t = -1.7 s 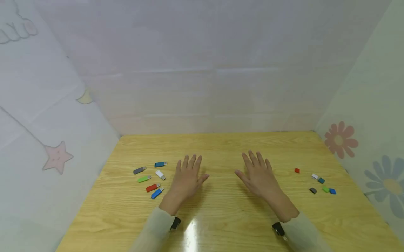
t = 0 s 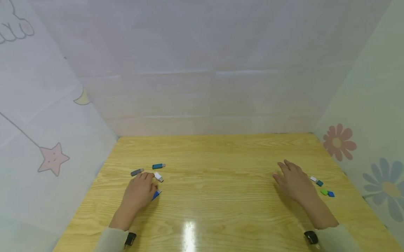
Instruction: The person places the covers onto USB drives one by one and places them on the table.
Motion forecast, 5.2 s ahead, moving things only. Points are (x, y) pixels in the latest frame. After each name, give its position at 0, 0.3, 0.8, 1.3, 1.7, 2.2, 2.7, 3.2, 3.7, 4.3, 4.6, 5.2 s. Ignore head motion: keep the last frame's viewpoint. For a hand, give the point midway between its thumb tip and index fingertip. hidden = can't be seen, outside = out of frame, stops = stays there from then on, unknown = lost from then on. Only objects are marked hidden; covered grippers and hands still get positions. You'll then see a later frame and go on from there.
red USB drive: (150, 189) (150, 189) (150, 189) (150, 189) (151, 189) (151, 188) (150, 188) (152, 185) (156, 183) (166, 182) (170, 182) (178, 181)
red USB cap: hidden hidden hidden hidden hidden hidden hidden (292, 171) (290, 172) (277, 173) (274, 172) (269, 172)
left hand: (157, 181) (153, 186) (152, 188) (153, 192) (153, 193) (152, 193) (153, 193) (154, 189) (160, 187) (169, 187) (173, 186) (182, 185)
right hand: (281, 170) (287, 172) (294, 173) (296, 174) (297, 176) (298, 177) (300, 177) (296, 174) (293, 175) (282, 175) (279, 174) (273, 174)

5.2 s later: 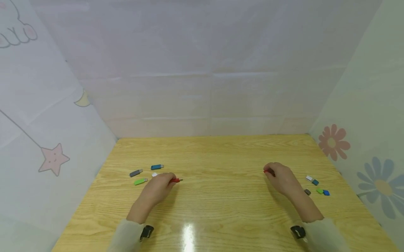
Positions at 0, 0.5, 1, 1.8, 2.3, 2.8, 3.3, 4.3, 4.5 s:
red USB drive: (176, 181) (184, 181) (189, 181) (199, 181) (203, 181) (207, 181) (211, 181) (216, 180) (216, 180)
red USB cap: (266, 171) (262, 170) (257, 172) (249, 172) (245, 173) (239, 175) (234, 177) (227, 178) (226, 179)
left hand: (180, 184) (187, 185) (193, 185) (203, 185) (206, 186) (211, 185) (215, 185) (220, 184) (221, 183)
right hand: (270, 173) (266, 174) (261, 174) (254, 175) (250, 175) (242, 177) (238, 179) (231, 181) (230, 182)

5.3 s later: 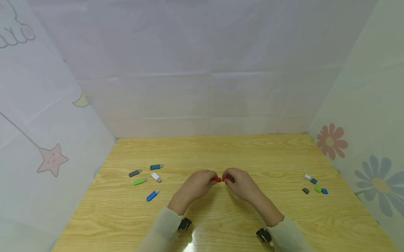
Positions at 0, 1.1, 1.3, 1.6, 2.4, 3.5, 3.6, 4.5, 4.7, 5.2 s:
left hand: (222, 183) (224, 183) (224, 183) (224, 183) (222, 182) (214, 187) (213, 188) (195, 192) (190, 192) (181, 193)

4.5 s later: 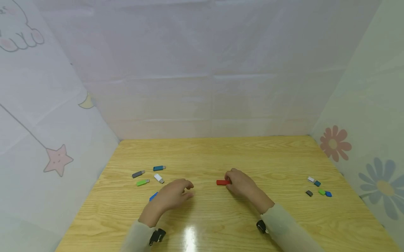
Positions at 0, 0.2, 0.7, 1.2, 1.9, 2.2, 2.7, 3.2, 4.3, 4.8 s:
left hand: (197, 193) (192, 193) (183, 194) (176, 194) (169, 197) (167, 199) (164, 199) (161, 200) stops
right hand: (231, 185) (230, 185) (232, 184) (240, 183) (253, 184) (262, 184) (275, 185) (288, 186) (311, 189) (320, 188)

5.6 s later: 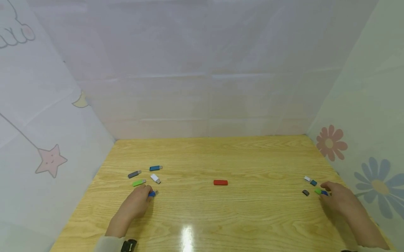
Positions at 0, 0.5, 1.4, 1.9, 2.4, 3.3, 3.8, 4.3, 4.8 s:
bright blue USB drive: (152, 194) (153, 193) (156, 194) (160, 194) (163, 194) (167, 193) (171, 194) (175, 194) (178, 194)
bright blue USB cap: (324, 193) (324, 193) (324, 193) hidden hidden (320, 190) (312, 189) (303, 189) (294, 189)
left hand: (155, 198) (157, 196) (160, 198) (163, 199) (167, 198) (172, 198) (176, 198) (179, 199) (182, 198)

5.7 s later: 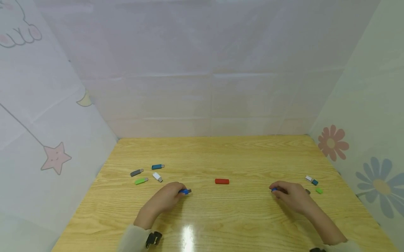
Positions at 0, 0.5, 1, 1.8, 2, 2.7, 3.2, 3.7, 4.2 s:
bright blue USB drive: (185, 192) (188, 192) (191, 192) (196, 193) (199, 193) (206, 193) (210, 194) (214, 194) (217, 194)
bright blue USB cap: (275, 190) (268, 189) (262, 189) (253, 189) (249, 189) (241, 189) (235, 190) (231, 192) (227, 193)
left hand: (190, 196) (193, 196) (196, 196) (200, 196) (203, 196) (212, 196) (215, 196) (219, 196) (222, 196)
right hand: (276, 192) (271, 192) (265, 193) (257, 191) (252, 190) (244, 191) (239, 193) (234, 194) (230, 195)

